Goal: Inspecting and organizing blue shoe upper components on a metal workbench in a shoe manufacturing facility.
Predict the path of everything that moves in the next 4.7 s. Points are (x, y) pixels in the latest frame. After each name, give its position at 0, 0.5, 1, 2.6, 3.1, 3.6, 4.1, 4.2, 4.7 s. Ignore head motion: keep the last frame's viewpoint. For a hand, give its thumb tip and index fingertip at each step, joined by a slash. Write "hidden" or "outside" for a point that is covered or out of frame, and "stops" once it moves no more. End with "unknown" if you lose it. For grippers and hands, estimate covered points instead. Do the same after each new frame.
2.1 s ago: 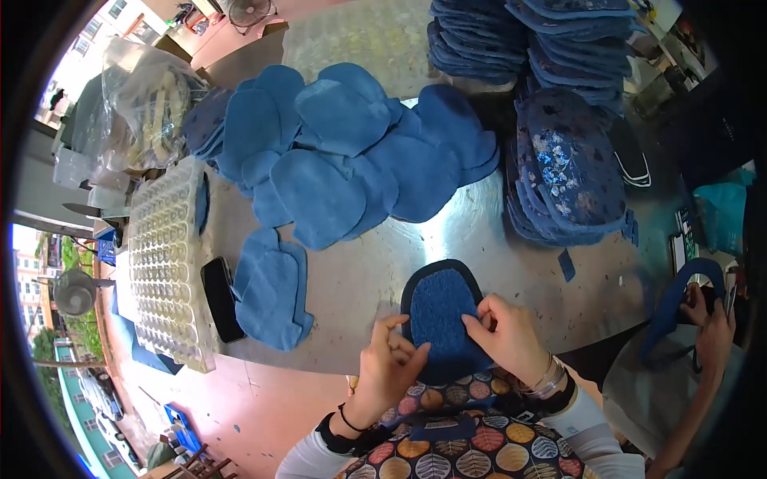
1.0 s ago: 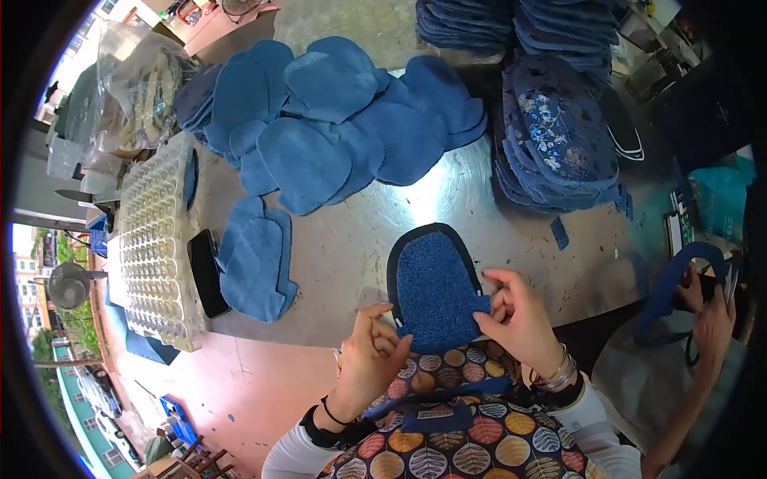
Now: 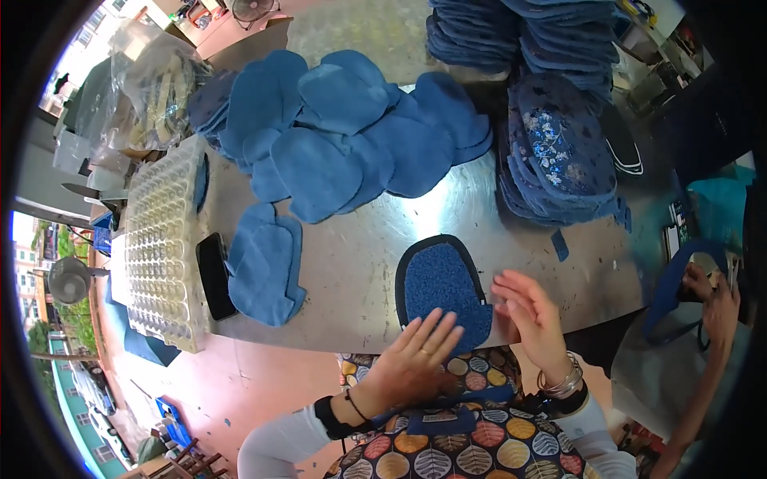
floral shoe upper with blue lining: (442, 290) (423, 317) (436, 325) (546, 149) stops
black-backed shoe upper panel: (621, 139) (621, 139) (621, 139) (610, 140) (612, 137) (606, 132) (514, 158) (388, 277) (394, 260)
blue fabric lining piece: (315, 172) (315, 172) (315, 172) (310, 163) (320, 157) (316, 158) (316, 129) (322, 127) (332, 116)
left hand: (456, 378)/(460, 328) (414, 298)/(413, 279) (428, 296)/(422, 291) (364, 189)/(357, 166) (360, 141)/(358, 121) (343, 134)/(343, 124) (307, 127)/(309, 116) (321, 126)/(329, 111) (338, 122)/(332, 103)
right hand: (509, 299)/(505, 272) (459, 307)/(445, 288) (447, 297)/(450, 292) (610, 160)/(614, 155) (613, 166)/(615, 157) (627, 152)/(625, 150) (564, 268)/(567, 228) (428, 328)/(406, 291) (338, 136)/(339, 116)

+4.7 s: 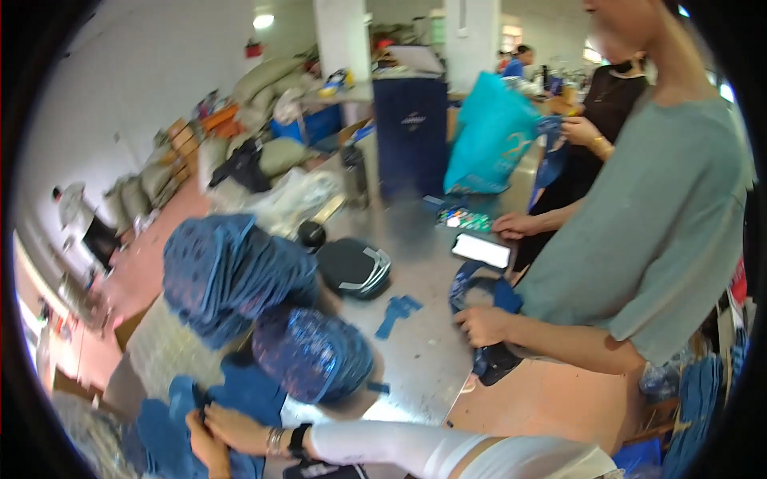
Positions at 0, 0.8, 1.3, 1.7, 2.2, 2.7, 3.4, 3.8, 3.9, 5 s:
blue fabric lining piece: (206, 419) hidden hidden hidden hidden hidden hidden (287, 432) stops
left hand: (212, 422)/(198, 412) (209, 413)/(211, 418) (149, 422)/(144, 420) unknown
right hand: (219, 432)/(208, 418) (227, 431)/(223, 421) (229, 431)/(227, 422) (229, 441)/(223, 430) (296, 453)/(270, 434) (301, 454)/(285, 451) (299, 453)/(287, 451) (299, 446)/(290, 447) stops

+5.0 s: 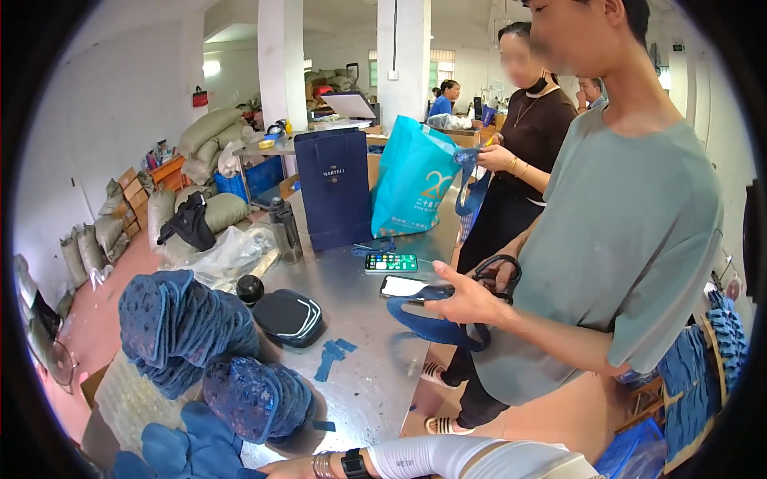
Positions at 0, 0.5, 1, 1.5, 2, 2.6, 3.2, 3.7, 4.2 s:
blue fabric lining piece: (248, 475) hidden hidden hidden hidden hidden outside outside outside

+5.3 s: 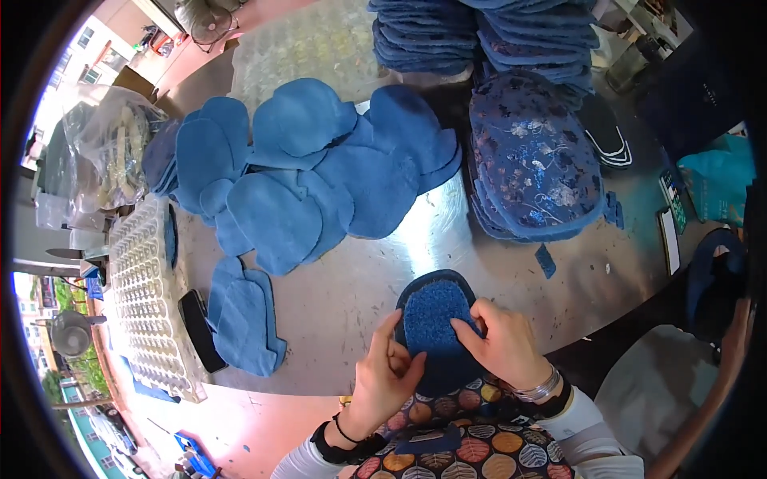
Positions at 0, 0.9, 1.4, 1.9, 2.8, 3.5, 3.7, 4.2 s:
left hand: (420, 357)/(398, 313) (419, 378)/(397, 336) (417, 378)/(396, 338) (413, 380)/(393, 343) (409, 380)/(395, 352) stops
right hand: (456, 324)/(477, 323) (457, 319)/(477, 318) (456, 319)/(476, 315) (478, 359)/(488, 318) stops

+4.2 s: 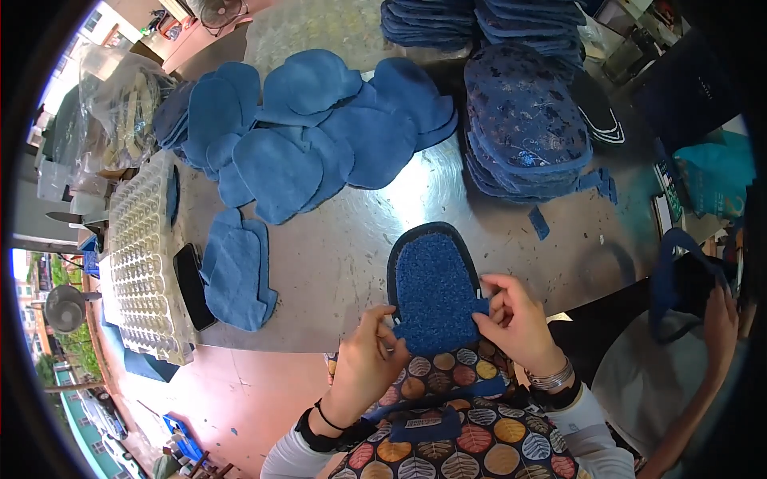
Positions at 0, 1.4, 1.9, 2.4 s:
left hand: (400, 344)/(392, 311) (408, 286)/(408, 256) (441, 303)/(441, 270) (458, 318)/(454, 282)
right hand: (475, 319)/(486, 279) (466, 247)/(462, 227) (451, 234)/(458, 230) (456, 246)/(463, 242)

